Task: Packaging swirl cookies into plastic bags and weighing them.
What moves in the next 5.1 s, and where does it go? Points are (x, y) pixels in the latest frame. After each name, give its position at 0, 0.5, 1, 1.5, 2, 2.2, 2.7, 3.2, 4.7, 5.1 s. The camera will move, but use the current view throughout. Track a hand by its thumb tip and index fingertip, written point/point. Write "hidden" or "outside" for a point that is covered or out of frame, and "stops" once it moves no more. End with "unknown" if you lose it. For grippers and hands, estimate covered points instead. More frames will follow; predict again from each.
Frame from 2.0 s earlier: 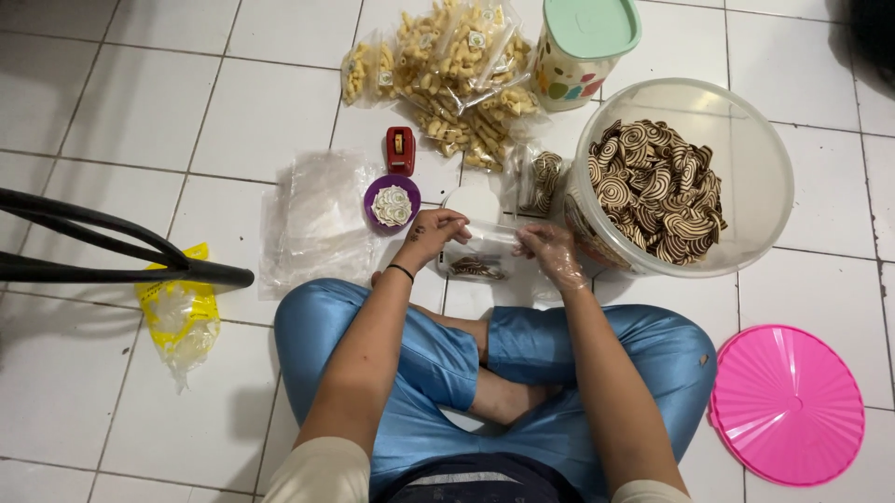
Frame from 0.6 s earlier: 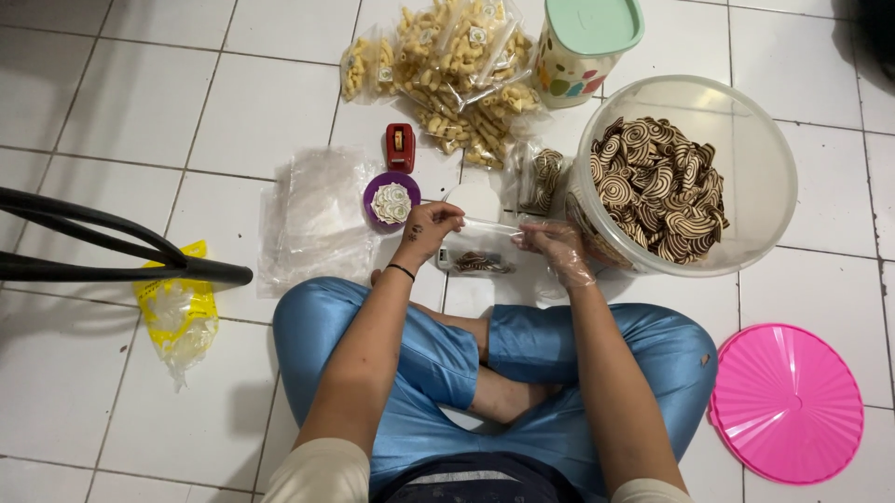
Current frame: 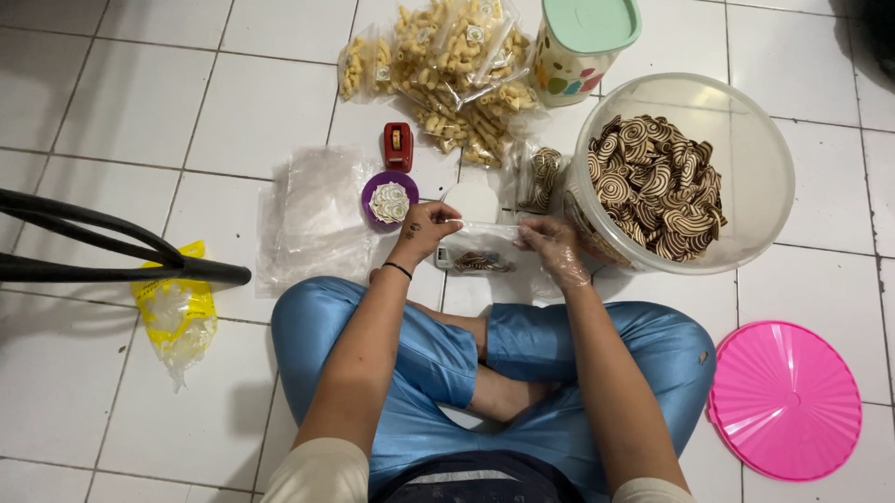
left hand: (459, 228)/(459, 218) (469, 226)/(472, 229) (457, 228)/(467, 221) (459, 232)/(466, 222) (463, 234)/(465, 226) (465, 231)/(470, 228) (459, 227)/(468, 221) (464, 231)/(466, 222) (472, 248)/(473, 244) (466, 237)/(472, 235)
right hand: (519, 227)/(521, 220) (506, 240)/(510, 236) (513, 238)/(515, 235) (514, 245)/(510, 235) (509, 244)/(510, 240) (510, 241)/(513, 241) (516, 242)/(516, 237) (513, 242)/(513, 233) stops

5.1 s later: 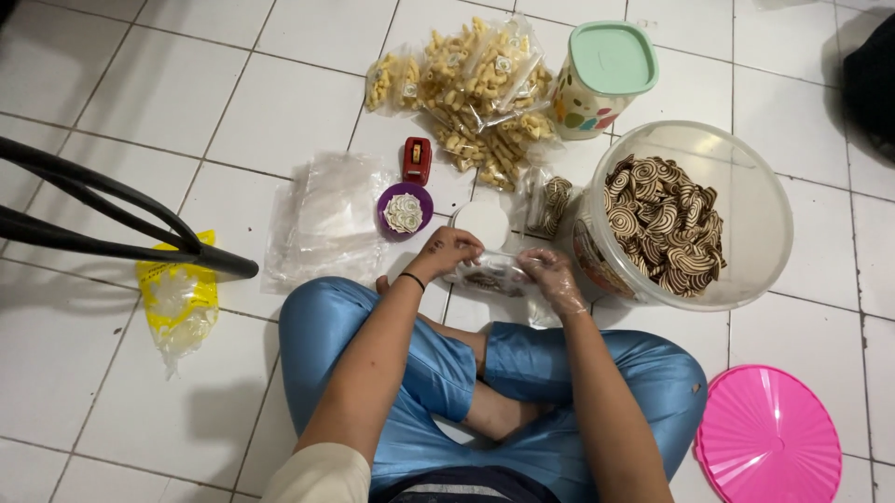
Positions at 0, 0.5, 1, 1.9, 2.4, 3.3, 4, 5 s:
left hand: (478, 251)/(483, 250) (467, 242)/(479, 236) (476, 243)/(478, 231) (479, 245)/(479, 234) (481, 260)/(483, 254) stops

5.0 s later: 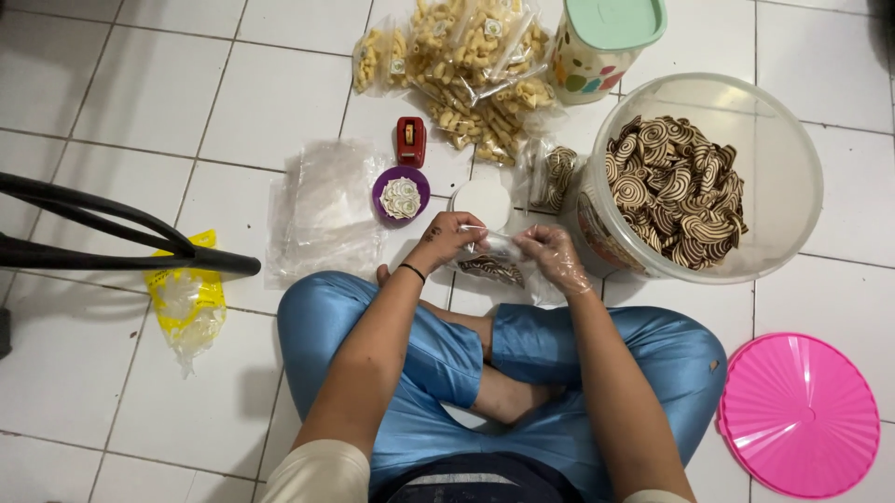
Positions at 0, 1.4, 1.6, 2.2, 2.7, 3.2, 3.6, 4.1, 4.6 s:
clear plastic bag of swirl cookies: (494, 260) (483, 247) (485, 246) (486, 248) (488, 246) (491, 253) (490, 254) (505, 242) (504, 240)
small purple bowl of labels: (401, 196) (401, 196) (401, 196) (401, 196) (401, 196) (401, 196) (401, 196) (400, 197) (411, 222)
left hand: (483, 233)/(485, 231) (472, 227)/(474, 217) (471, 226)/(472, 216) (470, 218)/(471, 214) (470, 215)/(474, 217) (476, 223)/(481, 220) (468, 218)/(479, 221) (441, 231)/(422, 219) (432, 234)/(420, 240)
right hand: (513, 240)/(515, 241) (523, 239)/(521, 226) (520, 239)/(519, 230) (521, 240)/(530, 237) (521, 226)/(516, 217) (512, 239)/(513, 237) (508, 241)/(510, 234) (519, 231)/(517, 232) (520, 229)/(519, 232)

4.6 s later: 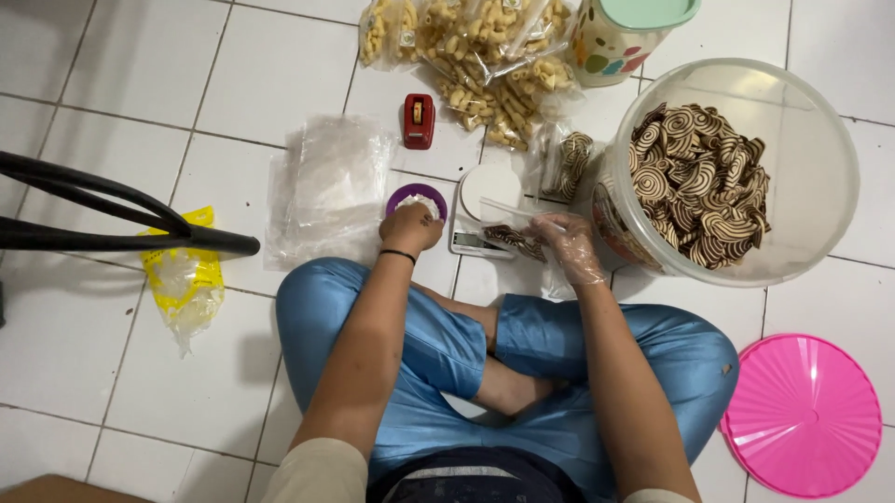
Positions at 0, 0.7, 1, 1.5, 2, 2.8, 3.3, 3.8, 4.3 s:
left hand: (437, 221)/(424, 226) (415, 133)/(419, 141) (422, 135)/(421, 139) (418, 152)/(422, 152) (422, 151)/(426, 148) (500, 213)/(492, 177) (501, 222)/(492, 195) (503, 219)/(478, 200) (504, 226)/(503, 220)

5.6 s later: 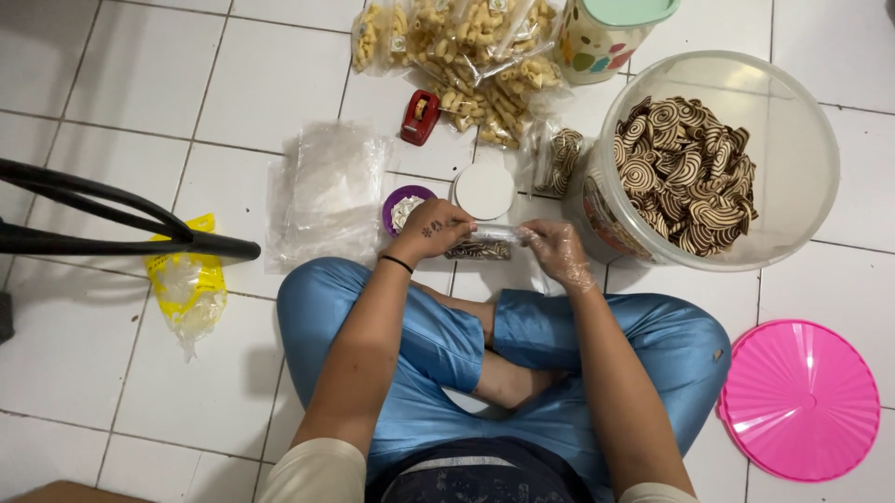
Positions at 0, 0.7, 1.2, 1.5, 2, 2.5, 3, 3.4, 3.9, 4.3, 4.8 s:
clear plastic bag of swirl cookies: (485, 243) (517, 166) (560, 150) (552, 139) (560, 152) stops
empty clear plastic bag: hidden hidden hidden hidden hidden (327, 191) (329, 208) (325, 198) (329, 228) (330, 221) (327, 218)
left hand: (467, 225)/(472, 230) (488, 196)/(481, 168) (475, 185)/(464, 158) (465, 181)/(461, 162) (310, 189)/(310, 184) (303, 230)/(300, 225) (299, 243)/(295, 232) (291, 198)/(286, 210) (300, 217)/(316, 226) (283, 212)/(291, 218) (295, 229)/(299, 238)
right hand: (521, 233)/(517, 232) (526, 167)/(527, 182) (573, 155)/(575, 161) (552, 149)/(564, 159) (357, 231)/(352, 196) (348, 226)/(345, 227) (344, 223)/(345, 218) (325, 198)/(330, 199) (309, 256)/(309, 251) (329, 222)/(362, 190) (330, 214)/(338, 183)

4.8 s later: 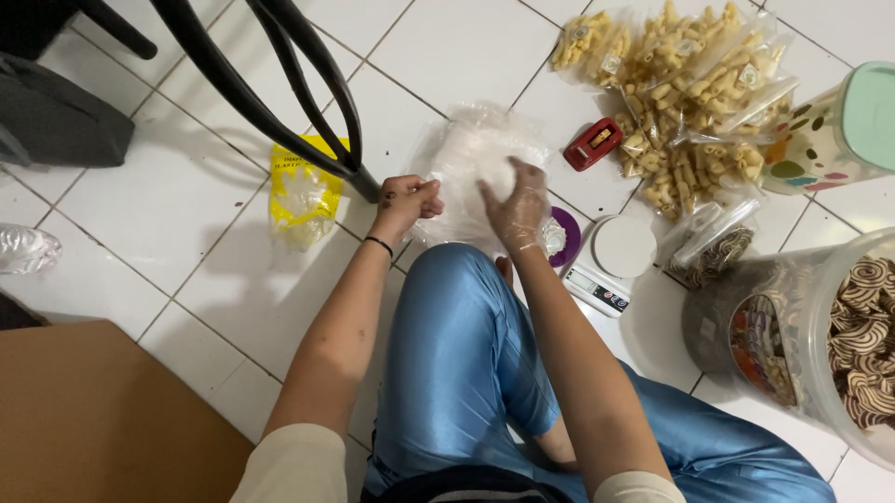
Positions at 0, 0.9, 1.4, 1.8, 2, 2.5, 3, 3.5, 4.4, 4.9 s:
empty clear plastic bag: (473, 189) (619, 218) (647, 282) (641, 273) (644, 272) (666, 288) (645, 284) (643, 292) (663, 303) (658, 298)
left hand: (436, 184)/(434, 195) (461, 181)/(424, 174) (637, 241)/(636, 249) (627, 229)/(625, 239) (622, 230)/(627, 229) (660, 271)/(655, 254) (646, 268)/(641, 282) (660, 280)/(642, 295) (670, 279)/(648, 300) (669, 281)/(643, 298)
right hand: (478, 187)/(502, 160) (672, 215)/(672, 209) (713, 290)/(714, 282) (693, 281)/(695, 276) (695, 280)/(694, 281) (702, 290)/(704, 309) (650, 294)/(664, 288) (634, 297)/(650, 289) (694, 290)/(698, 282) (679, 301)/(699, 294)

